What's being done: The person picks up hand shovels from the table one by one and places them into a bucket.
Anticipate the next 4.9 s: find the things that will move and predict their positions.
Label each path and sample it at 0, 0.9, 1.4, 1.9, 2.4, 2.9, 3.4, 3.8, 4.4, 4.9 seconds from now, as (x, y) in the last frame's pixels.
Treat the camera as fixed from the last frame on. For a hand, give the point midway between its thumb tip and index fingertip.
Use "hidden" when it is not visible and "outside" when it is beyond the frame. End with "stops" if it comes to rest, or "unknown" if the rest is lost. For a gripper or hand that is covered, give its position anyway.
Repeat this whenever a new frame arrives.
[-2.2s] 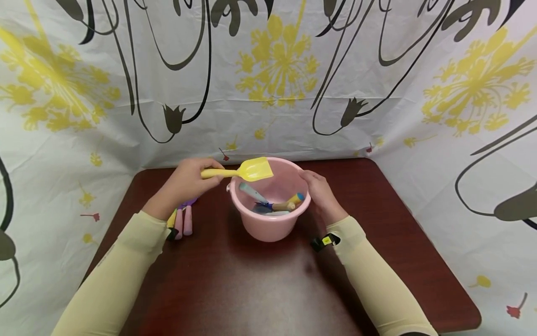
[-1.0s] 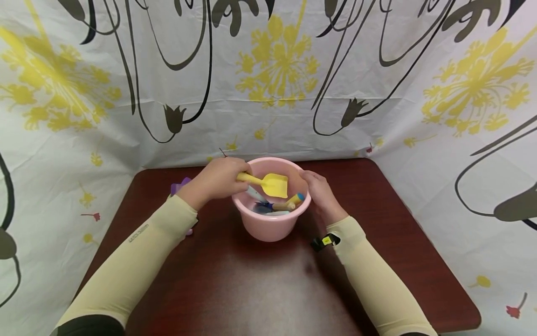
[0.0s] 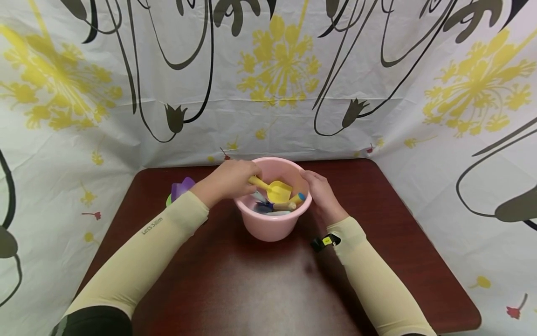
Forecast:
left hand: (264, 188) (264, 185) (265, 185) (266, 187) (267, 187) (266, 183) (238, 171) (204, 180) (184, 202) (174, 213)

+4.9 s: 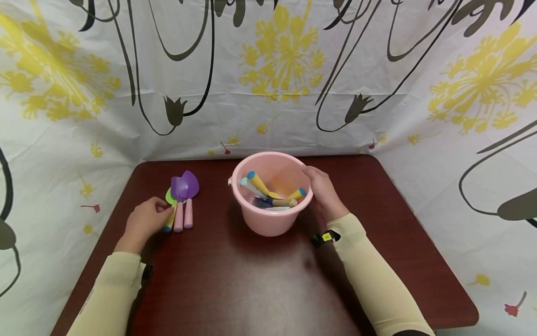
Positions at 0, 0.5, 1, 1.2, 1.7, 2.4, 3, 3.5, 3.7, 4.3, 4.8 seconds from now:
green toy trowel with yellow handle: (175, 205) (174, 205) (173, 205) (172, 205) (169, 202) (154, 193) (163, 173) (189, 159) (205, 159) (246, 161) (263, 167)
left hand: (174, 208) (176, 214) (172, 210) (171, 208) (167, 205) (150, 198) (157, 178) (181, 166) (195, 166) (233, 168) (252, 171)

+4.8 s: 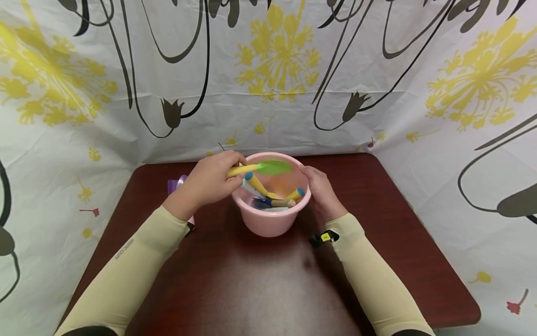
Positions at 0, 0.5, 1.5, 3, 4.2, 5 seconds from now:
green toy trowel with yellow handle: (256, 167) (263, 171) (272, 180) (275, 191) (276, 198) (269, 198)
left hand: (249, 172) (256, 173) (268, 181) (274, 192) (274, 201) (264, 186)

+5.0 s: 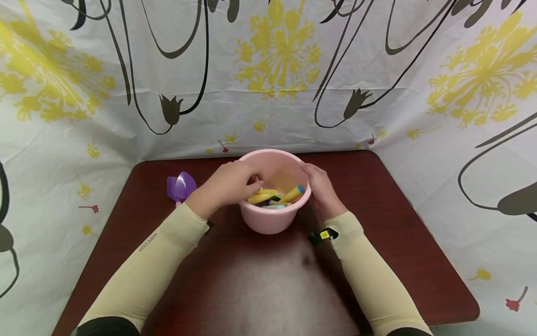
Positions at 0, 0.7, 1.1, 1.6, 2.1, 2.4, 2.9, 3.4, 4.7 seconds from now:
left hand: (265, 183) (214, 173) (194, 197) (195, 213) (194, 215) (191, 215) (187, 212) (181, 205) (176, 195)

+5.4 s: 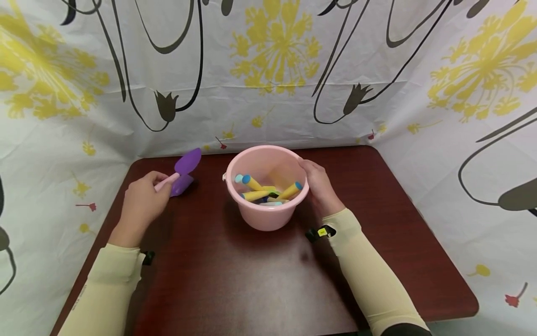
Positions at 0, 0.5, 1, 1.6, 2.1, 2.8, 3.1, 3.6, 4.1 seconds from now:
purple pointed trowel with pink handle: (178, 175) (197, 165) (218, 165) (239, 165) (250, 166) (259, 169) (262, 169) (265, 170) (266, 172)
left hand: (173, 181) (192, 171) (212, 171) (233, 168) (244, 167) (254, 170) (258, 169) (260, 168) (263, 169)

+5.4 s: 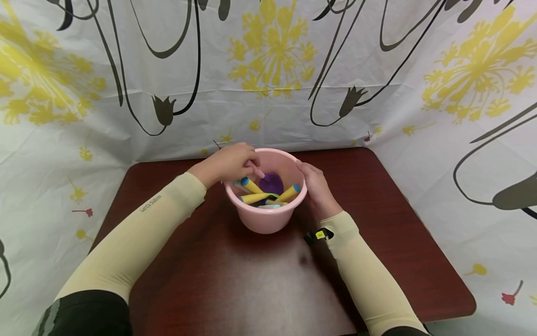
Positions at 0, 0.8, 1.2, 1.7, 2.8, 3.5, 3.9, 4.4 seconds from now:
left hand: (262, 170) (260, 173) (255, 167) (218, 163) (156, 207) (157, 212) (158, 208) (158, 199)

